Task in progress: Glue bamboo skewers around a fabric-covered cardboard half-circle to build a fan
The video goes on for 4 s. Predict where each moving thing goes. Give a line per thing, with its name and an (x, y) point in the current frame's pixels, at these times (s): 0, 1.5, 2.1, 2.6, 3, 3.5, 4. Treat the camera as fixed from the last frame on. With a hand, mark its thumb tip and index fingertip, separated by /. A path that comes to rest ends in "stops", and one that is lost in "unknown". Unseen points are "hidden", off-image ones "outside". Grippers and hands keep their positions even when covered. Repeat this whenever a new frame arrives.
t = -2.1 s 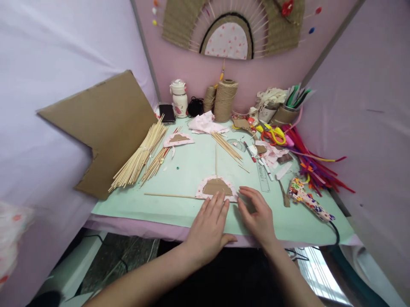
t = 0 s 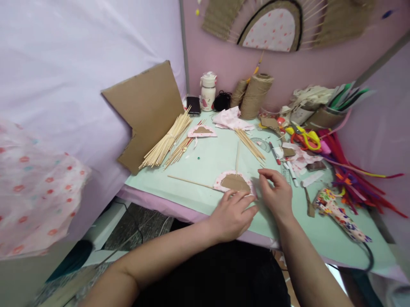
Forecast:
bamboo skewer: hidden hidden (295, 230) (265, 206) (267, 203) (268, 203) (268, 206)
left hand: (251, 216)/(255, 209) (261, 216)/(258, 206) (222, 196)/(226, 173) (230, 190)/(235, 159) (230, 192)/(235, 161) (231, 193)/(234, 164) (230, 194)/(237, 166)
right hand: (263, 176)/(259, 173) (256, 154)/(258, 150) (303, 229)/(290, 220) (284, 218)/(266, 200) (285, 212)/(267, 201) (287, 212)/(269, 201) (288, 211)/(269, 202)

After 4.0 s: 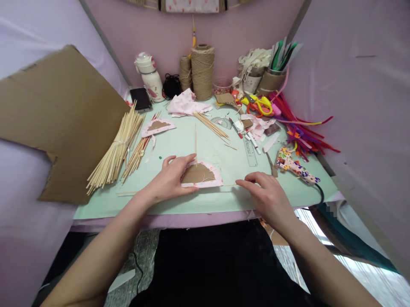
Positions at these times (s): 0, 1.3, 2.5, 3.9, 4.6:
bamboo skewer: (236, 186) (236, 184) (237, 179) (234, 189) (241, 195)
left hand: (198, 188)/(198, 156) (198, 190)/(197, 166) (197, 187)/(193, 165) (198, 191)/(196, 175) (210, 205)/(216, 198)
right hand: (253, 184)/(236, 182) (256, 187)/(237, 180) (255, 183)/(239, 176) (248, 188)/(232, 189) (246, 197)/(234, 195)

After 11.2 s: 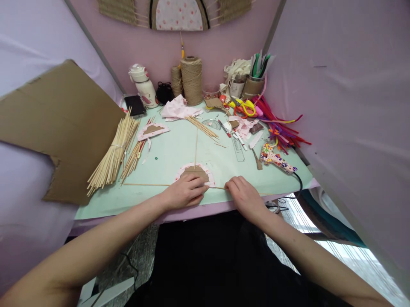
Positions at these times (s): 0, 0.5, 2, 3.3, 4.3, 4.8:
bamboo skewer: (233, 190) (247, 195) (243, 211) stops
floral hot glue gun: (277, 159) (277, 159) (250, 173) stops
left hand: (202, 194)/(210, 189) (213, 198)/(218, 192) (242, 191)/(240, 195) (243, 192)/(239, 197) stops
right hand: (231, 188)/(226, 191) (243, 187)/(241, 191) (251, 176)/(258, 188) (251, 178)/(262, 190) stops

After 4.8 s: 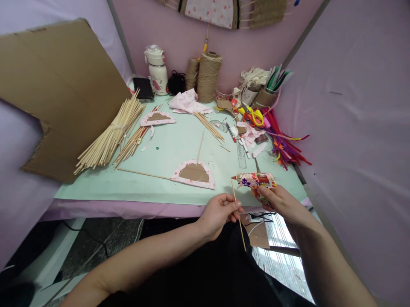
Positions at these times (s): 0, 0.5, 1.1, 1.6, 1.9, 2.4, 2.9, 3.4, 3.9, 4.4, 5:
fabric-edged cardboard half-circle with skewers: (194, 174) (194, 174) (194, 174) (194, 174) (194, 174) (194, 174) (194, 174) (194, 174) (199, 176) (203, 164) (202, 162)
bamboo skewer: (239, 216) (238, 215) (238, 215) (238, 216) (239, 217) (240, 216) (240, 202) (249, 201) (246, 201) (252, 187) (255, 181)
floral hot glue gun: (256, 181) (257, 181) (257, 183) (257, 185) (257, 186) (278, 171) (283, 169) stops
left hand: (247, 201)/(238, 205) (249, 203)/(237, 205) (249, 204)/(237, 205) (249, 203)/(236, 205) (249, 204)/(236, 206) (248, 202)/(237, 205) (246, 198)/(236, 201) (223, 212)/(223, 205) (208, 194)/(218, 174) (213, 177)/(222, 165) (213, 176)/(222, 162)
right hand: (255, 185)/(263, 200) (257, 184)/(262, 199) (257, 187)/(264, 201) (257, 189)/(265, 202) (257, 191)/(264, 205) (273, 179)/(275, 173) (258, 193)/(254, 185) (253, 204)/(250, 206) (252, 202)/(248, 203) (261, 192)/(253, 188) (272, 186)/(260, 184)

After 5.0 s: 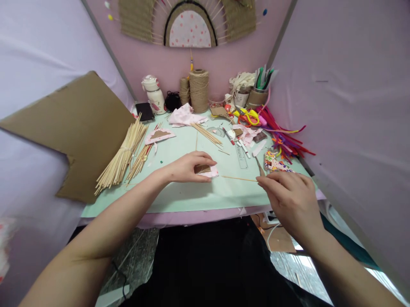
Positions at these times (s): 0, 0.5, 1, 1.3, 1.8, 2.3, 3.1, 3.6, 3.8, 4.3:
fabric-edged cardboard half-circle with skewers: (201, 169) (201, 170) (201, 171) (202, 171) (203, 173) (203, 173) (205, 176) (207, 177) (207, 177) (209, 181)
bamboo skewer: (252, 180) (252, 181) (251, 182) (252, 182) (252, 183) (249, 185) (248, 187) (248, 187) (248, 188) (247, 192)
left hand: (211, 181)/(219, 166) (211, 183)/(218, 167) (211, 184)/(219, 168) (212, 184)/(219, 169) (213, 186)/(220, 171) (214, 187)/(220, 173) (215, 190)/(222, 177) (217, 191)/(225, 178) stops
right hand: (268, 182)/(258, 182) (267, 182)/(257, 183) (262, 183)/(256, 183) (263, 183)/(255, 184) (260, 183)/(255, 184) (258, 187)/(251, 187) (250, 186)/(248, 191) (249, 185)/(251, 192) (248, 188)/(247, 193) (245, 189)/(250, 196)

